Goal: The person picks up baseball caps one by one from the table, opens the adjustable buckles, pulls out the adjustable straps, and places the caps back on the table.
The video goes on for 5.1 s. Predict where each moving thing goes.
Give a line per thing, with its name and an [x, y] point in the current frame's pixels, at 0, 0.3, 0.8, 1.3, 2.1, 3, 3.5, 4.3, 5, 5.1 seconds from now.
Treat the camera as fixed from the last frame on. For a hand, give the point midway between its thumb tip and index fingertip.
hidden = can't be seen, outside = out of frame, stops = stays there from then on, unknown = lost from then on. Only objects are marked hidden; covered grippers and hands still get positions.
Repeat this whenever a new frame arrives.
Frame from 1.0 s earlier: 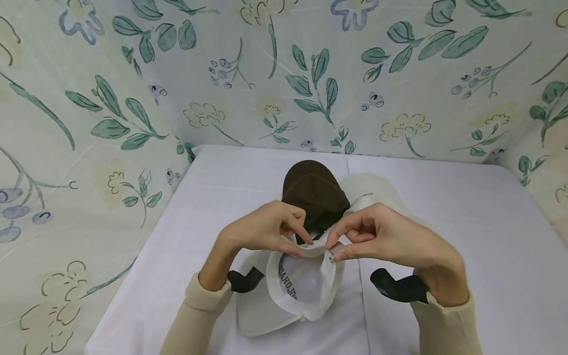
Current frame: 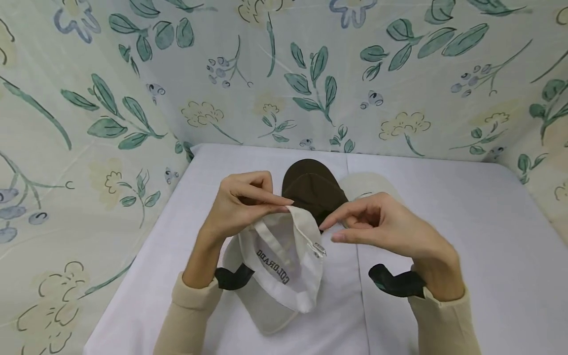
white baseball cap with black lettering: [277, 266] [281, 247] [268, 235] [258, 237] [273, 235] [275, 263] [273, 259] [258, 236] [251, 227] [249, 223]
left hand: [291, 208] [267, 199] [250, 185] [242, 182] [238, 208] [279, 222] [279, 220] [257, 198] [241, 189] [239, 184]
right hand: [333, 235] [318, 208] [300, 199] [293, 206] [306, 198] [291, 225] [291, 223] [283, 212] [271, 198] [269, 194]

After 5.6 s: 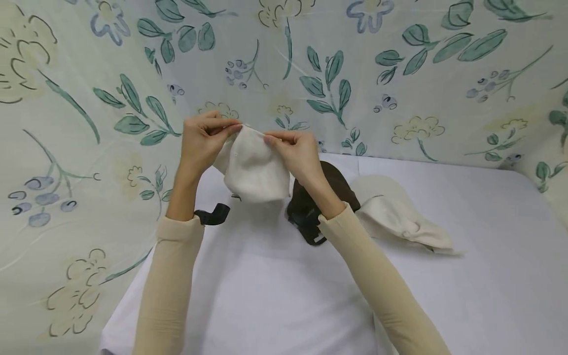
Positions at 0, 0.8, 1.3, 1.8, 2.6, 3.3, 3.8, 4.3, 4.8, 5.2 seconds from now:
white baseball cap with black lettering: [254, 167] [260, 191] [261, 191] [271, 191] [281, 187] stops
dark brown baseball cap: [324, 198] [324, 198] [324, 198] [324, 198] [324, 198] [344, 199] [344, 199] [345, 200] [347, 205] [360, 225]
left hand: [244, 127] [241, 179] [240, 184] [255, 179] [306, 187] [330, 209] [328, 206] [331, 210] [330, 205] [328, 201]
right hand: [268, 137] [263, 179] [264, 184] [282, 180] [353, 191] [348, 207] [345, 207] [341, 208] [340, 204] [342, 202]

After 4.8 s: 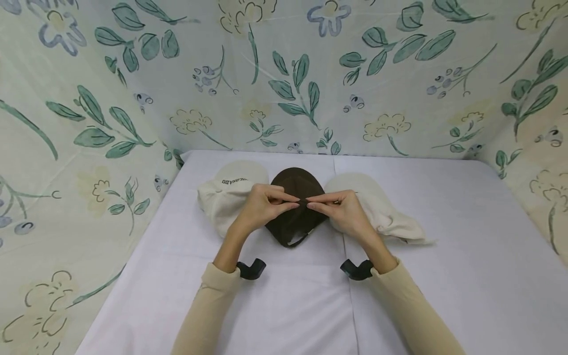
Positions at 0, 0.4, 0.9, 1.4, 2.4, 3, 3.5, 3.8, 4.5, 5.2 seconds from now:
dark brown baseball cap: [297, 207] [294, 225] [300, 233] [305, 237] [301, 237] [304, 236] [299, 232] [305, 235] [328, 210] [323, 220]
left hand: [303, 205] [297, 202] [299, 195] [300, 200] [302, 198] [304, 197] [304, 198] [309, 208] [317, 211] [305, 201]
right hand: [313, 204] [312, 202] [317, 193] [317, 198] [321, 194] [324, 193] [325, 194] [336, 186] [358, 174] [343, 178]

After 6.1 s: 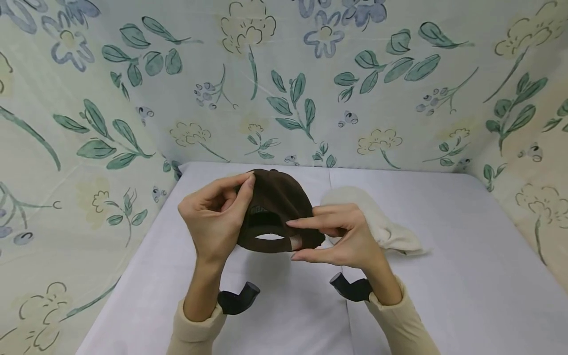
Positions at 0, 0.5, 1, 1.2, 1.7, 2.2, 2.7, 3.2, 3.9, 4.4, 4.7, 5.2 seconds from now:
dark brown baseball cap: [278, 209] [268, 203] [266, 206] [267, 215] [290, 252] [291, 251] [286, 238] [285, 241] [297, 245] [293, 244] [287, 239] [285, 234]
left hand: [256, 178] [247, 173] [247, 174] [251, 176] [286, 208] [298, 220] [290, 213] [288, 211] [299, 219] [301, 215] [293, 204] [291, 197]
right hand: [297, 242] [292, 236] [293, 235] [300, 231] [307, 224] [307, 223] [305, 219] [308, 218] [310, 219] [311, 213] [307, 216] [305, 209]

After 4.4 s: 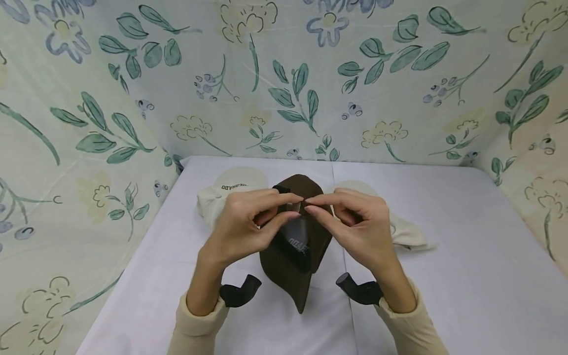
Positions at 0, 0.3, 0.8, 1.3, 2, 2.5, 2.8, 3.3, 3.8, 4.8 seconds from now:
dark brown baseball cap: [296, 241] [289, 236] [287, 231] [286, 231] [285, 235] [291, 239] [292, 243] [310, 232] [315, 232] [303, 233]
left hand: [303, 211] [296, 200] [294, 193] [297, 193] [288, 188] [294, 190] [295, 193] [309, 198] [317, 192] [300, 186]
right hand: [314, 209] [310, 212] [307, 205] [311, 206] [310, 210] [320, 208] [322, 206] [349, 191] [355, 188] [336, 197]

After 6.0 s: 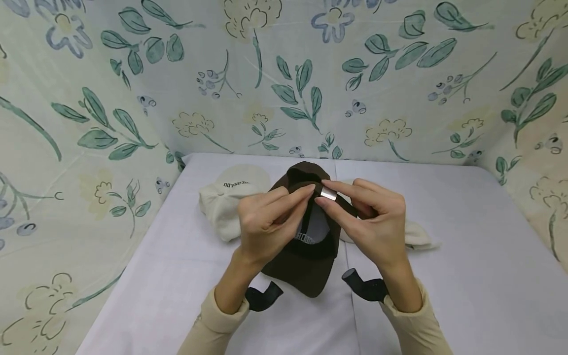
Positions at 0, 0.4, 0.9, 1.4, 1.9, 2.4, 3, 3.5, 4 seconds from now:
dark brown baseball cap: [305, 231] [312, 237] [310, 233] [312, 233] [316, 230] [307, 241] [310, 223] [315, 224] [314, 225]
left hand: [315, 192] [317, 193] [315, 193] [313, 192] [317, 194] [307, 194] [266, 180] [281, 199] [285, 193]
right hand: [328, 195] [330, 194] [331, 193] [330, 193] [331, 195] [329, 198] [347, 188] [345, 194] [340, 201]

